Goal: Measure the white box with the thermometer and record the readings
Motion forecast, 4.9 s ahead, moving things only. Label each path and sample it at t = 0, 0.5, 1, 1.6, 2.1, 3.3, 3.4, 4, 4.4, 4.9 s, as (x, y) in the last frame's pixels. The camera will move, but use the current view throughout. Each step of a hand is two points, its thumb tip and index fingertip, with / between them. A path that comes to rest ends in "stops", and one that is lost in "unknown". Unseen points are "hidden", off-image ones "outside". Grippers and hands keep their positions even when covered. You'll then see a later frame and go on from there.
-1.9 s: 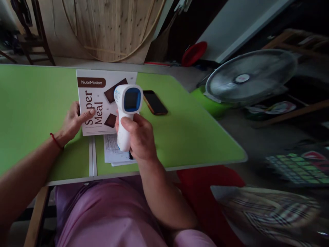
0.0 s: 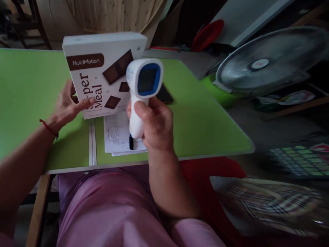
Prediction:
white and blue infrared thermometer: (142, 93) (149, 114) (153, 119) stops
black pen: (131, 141) (131, 141) (129, 125) (146, 142) (147, 144) (147, 144) (146, 144) (148, 145) (148, 144) (151, 143)
left hand: (97, 102)/(87, 84) (90, 96)/(76, 80) (115, 139)/(114, 136) (113, 164)/(114, 144) stops
right hand: (133, 100)/(126, 106) (145, 120)/(149, 116) (130, 127)/(127, 119) (143, 133)/(131, 128) (127, 139)/(126, 140) (127, 138)/(127, 140) (127, 139)/(126, 140) (128, 139)/(127, 140) (128, 138)/(127, 140) (131, 138)/(130, 139)

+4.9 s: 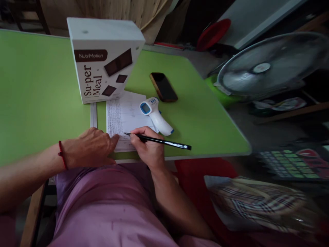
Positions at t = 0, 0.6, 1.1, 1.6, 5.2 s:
white Super Meal box: (104, 63) (104, 63) (104, 63) (104, 63) (110, 79)
white and blue infrared thermometer: (156, 115) (156, 115) (156, 115) (156, 115) (157, 86)
left hand: (111, 159)/(112, 141) (111, 160)/(111, 141) (111, 160)/(111, 141) (111, 160)/(111, 141) (93, 88)/(86, 76)
right hand: (132, 134)/(131, 136) (132, 135)/(131, 137) (131, 134)/(130, 136) (131, 134)/(130, 136) (148, 89)/(133, 99)

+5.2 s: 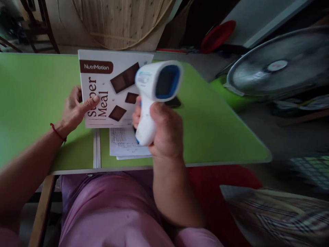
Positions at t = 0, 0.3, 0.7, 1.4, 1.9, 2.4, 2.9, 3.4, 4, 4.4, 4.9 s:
white Super Meal box: (113, 90) (108, 77) (106, 81) (108, 79) stops
white and blue infrared thermometer: (153, 98) (161, 110) (154, 116) (157, 121) stops
black pen: hidden (135, 124) (135, 124) (146, 121) (158, 142) (162, 149) (160, 149) (161, 150) (161, 149) (162, 149) (164, 149)
left hand: (97, 99)/(91, 87) (99, 99)/(89, 78) (96, 94)/(83, 71) (113, 164)/(116, 148) (110, 169)/(120, 148) (112, 168)/(115, 149) (112, 168)/(117, 147) stops
right hand: (147, 99)/(135, 108) (154, 113)/(156, 108) (149, 122)/(154, 116) (147, 127)/(136, 118) (160, 136)/(141, 133) (133, 143)/(133, 143) (133, 142)/(132, 145) (133, 143)/(132, 146) (134, 142)/(133, 145) stops

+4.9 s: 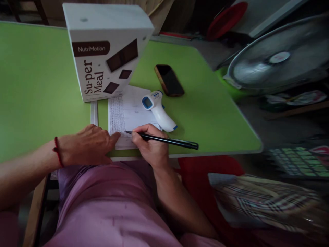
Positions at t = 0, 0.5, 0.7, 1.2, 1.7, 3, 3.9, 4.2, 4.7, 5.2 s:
white Super Meal box: (107, 54) (107, 54) (107, 54) (107, 54) (107, 54) (107, 54) (102, 63) (99, 63) (111, 80) (112, 77)
white and blue infrared thermometer: (159, 110) (159, 110) (159, 110) (159, 110) (159, 110) (159, 110) (153, 106) (155, 101) (148, 91) (141, 86)
black pen: (162, 139) (160, 139) (162, 140) (163, 140) (166, 139) (169, 146) (137, 129) stops
left hand: (108, 158)/(114, 136) (108, 158)/(113, 137) (109, 158)/(113, 137) (108, 158)/(113, 137) (108, 158)/(113, 137) (108, 160)/(112, 140) (100, 85)/(85, 62) (92, 76)/(86, 69) (101, 89)/(98, 83) (102, 89)/(99, 84)
right hand: (134, 132)/(133, 135) (133, 133)/(133, 136) (133, 132)/(133, 136) (135, 132)/(134, 136) (137, 132)/(136, 135) (146, 127)/(142, 124) (146, 113)/(153, 105) (145, 109)/(154, 107) (147, 89)/(125, 97) (135, 84)/(118, 94)

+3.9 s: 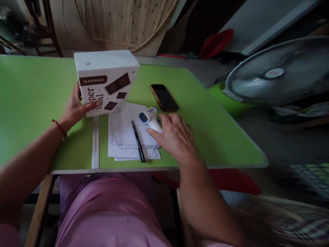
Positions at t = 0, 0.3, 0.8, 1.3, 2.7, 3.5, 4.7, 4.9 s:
white Super Meal box: (105, 85) (103, 86) (113, 99) (113, 97) (111, 98) (112, 97) hidden hidden
white and blue infrared thermometer: (152, 120) (154, 115) (140, 111) (136, 106) hidden (134, 108) (153, 103) (146, 107)
left hand: (103, 103)/(91, 84) (96, 96)/(92, 90) (104, 106)/(102, 100) (105, 106)/(102, 101) (106, 106)/(104, 100) (104, 108)/(101, 100) unknown
right hand: (147, 127)/(152, 119) (145, 122)/(154, 121) (138, 110)/(124, 114) (131, 105)/(119, 111) unknown

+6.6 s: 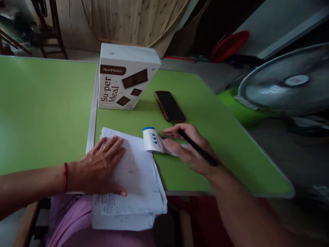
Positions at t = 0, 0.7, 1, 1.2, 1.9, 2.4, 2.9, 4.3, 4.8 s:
white Super Meal box: (127, 79) (131, 92) (130, 97) (128, 100) stops
white and blue infrared thermometer: (159, 143) (153, 130) (154, 132) (156, 137) stops
black pen: (195, 146) (174, 146) (176, 147) (208, 172) (145, 139) (143, 145) stops
left hand: (129, 204)/(126, 152) (116, 114)/(112, 95) unknown
right hand: (159, 141)/(166, 133) (152, 136)/(160, 131) (156, 136)/(161, 132) (169, 141)/(154, 133) (122, 136)/(121, 135) (120, 138)/(123, 140) stops

